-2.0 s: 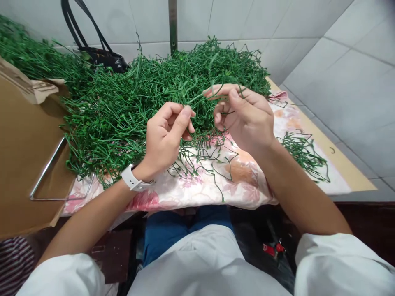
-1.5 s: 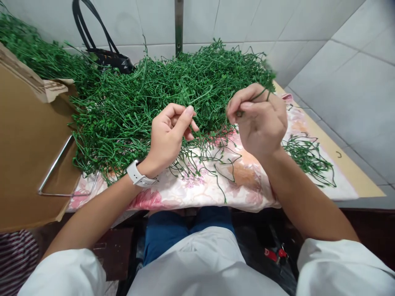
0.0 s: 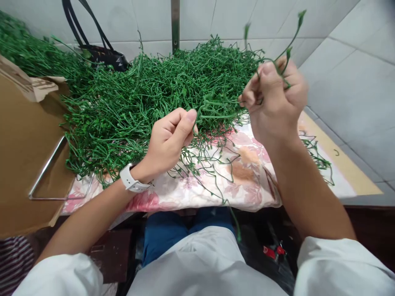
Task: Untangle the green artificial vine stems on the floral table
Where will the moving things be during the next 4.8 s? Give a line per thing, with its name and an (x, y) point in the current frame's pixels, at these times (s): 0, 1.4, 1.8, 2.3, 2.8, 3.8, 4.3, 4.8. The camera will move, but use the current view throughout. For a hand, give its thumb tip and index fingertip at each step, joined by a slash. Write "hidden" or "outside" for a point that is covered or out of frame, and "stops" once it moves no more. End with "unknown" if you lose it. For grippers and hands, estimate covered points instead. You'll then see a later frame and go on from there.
bunch of green artificial vine sprigs: (279, 72) (276, 128) (268, 98) (240, 119) (223, 133) (213, 134) (353, 92) (302, 154)
thin green artificial vine stem: (209, 115) (179, 99) (201, 107) (204, 123) (198, 123) (199, 126) (123, 80) (112, 74)
left hand: (202, 111)/(191, 136) (183, 93)/(172, 117) (197, 110)/(195, 119) (214, 128)/(203, 136) (207, 133)/(197, 142) (214, 123)/(194, 136) (147, 77)/(132, 101) (100, 40)/(110, 96)
right hand: (265, 61)/(267, 79) (235, 127)/(243, 138) (252, 74)/(241, 95) (206, 127)/(208, 117) (211, 132)/(199, 135) (194, 138)/(204, 142) outside/(355, 76) (299, 160)/(305, 133)

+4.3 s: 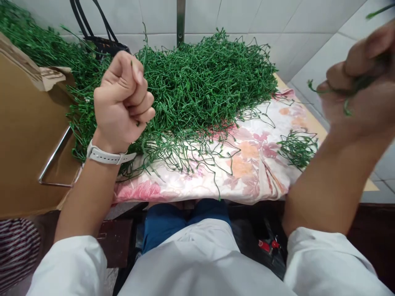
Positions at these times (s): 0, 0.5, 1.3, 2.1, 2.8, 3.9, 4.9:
bunch of green artificial vine sprigs: (355, 85) (302, 150) hidden hidden hidden hidden hidden
thin green artificial vine stem: (132, 66) (121, 61) hidden hidden hidden hidden hidden
left hand: (155, 63)/(139, 89) (111, 27)/(119, 82) (164, 69)/(161, 94) (168, 63)/(158, 92) (174, 78)/(163, 95) (185, 76)/(166, 96) (171, 73)/(162, 93)
right hand: outside/(359, 69) (299, 156)/(307, 130) (246, 124)/(260, 130) (224, 157)/(226, 154) (312, 132)/(311, 130) (294, 144)/(310, 146) (203, 145)/(201, 147)

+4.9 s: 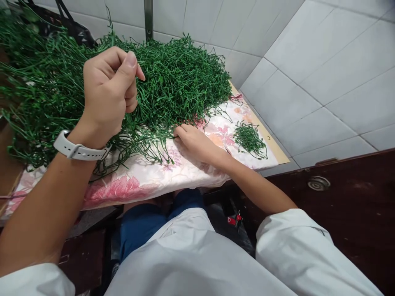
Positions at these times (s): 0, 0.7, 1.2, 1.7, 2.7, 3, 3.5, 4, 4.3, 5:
thin green artificial vine stem: hidden hidden hidden hidden (246, 10) (289, 22) (250, 86) (243, 100) hidden hidden
left hand: (150, 55)/(138, 79) (158, 62)/(142, 84) (164, 103)/(161, 106) (157, 99)/(155, 103) outside (303, 3)/(315, 5) (181, 148)/(175, 121) (141, 152)/(136, 141) (150, 157)/(146, 131) (177, 136)/(178, 130)
right hand: (178, 138)/(176, 140) (197, 121)/(201, 121) (181, 77)/(189, 81) (203, 94)/(209, 94) (213, 144)/(210, 139) (276, 74)/(244, 82) (246, 75)/(242, 79) (246, 79)/(241, 86) (233, 97)/(234, 99) (250, 116)/(253, 112)

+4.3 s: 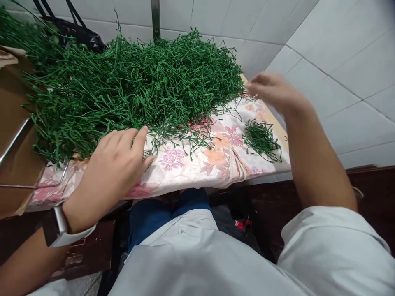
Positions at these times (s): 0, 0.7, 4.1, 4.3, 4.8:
left hand: (150, 157)/(147, 132) (180, 136)/(181, 129) unknown
right hand: (242, 94)/(242, 96) (257, 115)/(262, 111) unknown

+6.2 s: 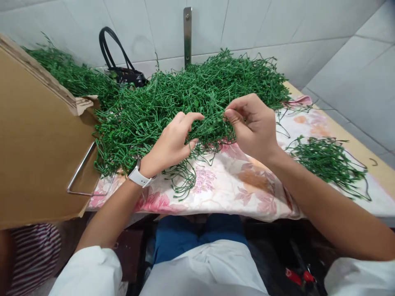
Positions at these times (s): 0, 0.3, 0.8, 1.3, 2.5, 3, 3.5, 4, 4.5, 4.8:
branched green artificial vine stem: (217, 119) (218, 119) (218, 118) (219, 118) (224, 140) (224, 139) (224, 140) (224, 138) stops
left hand: (189, 140)/(202, 120) (194, 144)/(204, 118) (201, 149)/(205, 145) (208, 145)/(203, 104) (227, 130)/(214, 139) (225, 134)/(218, 137) (219, 140)/(224, 141) (220, 141)/(221, 143) (224, 134)/(221, 136) (225, 129)/(215, 136)

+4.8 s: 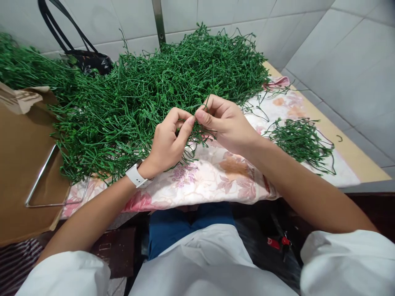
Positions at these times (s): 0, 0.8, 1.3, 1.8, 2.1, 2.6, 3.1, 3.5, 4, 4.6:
branched green artificial vine stem: (199, 125) (200, 111) (201, 112) (201, 118) (199, 115) (200, 115) (202, 120) (200, 116) (199, 112) (208, 103)
left hand: (198, 118)/(191, 127) (193, 109)/(188, 105) (200, 101)/(192, 108) (201, 112)/(188, 112) (201, 113)/(191, 114) (200, 110)/(192, 111) (205, 117)/(194, 116) (201, 113)/(192, 117) (204, 114)/(192, 118) (192, 105)/(183, 110)
right hand: (194, 113)/(208, 117) (207, 96)/(207, 95) (198, 92)/(199, 102) (193, 98)/(204, 108) (199, 108)/(205, 115) (197, 109)/(208, 108) (196, 120)/(205, 114) (197, 119)/(206, 112) (193, 109)/(203, 111) (233, 67)/(242, 82)

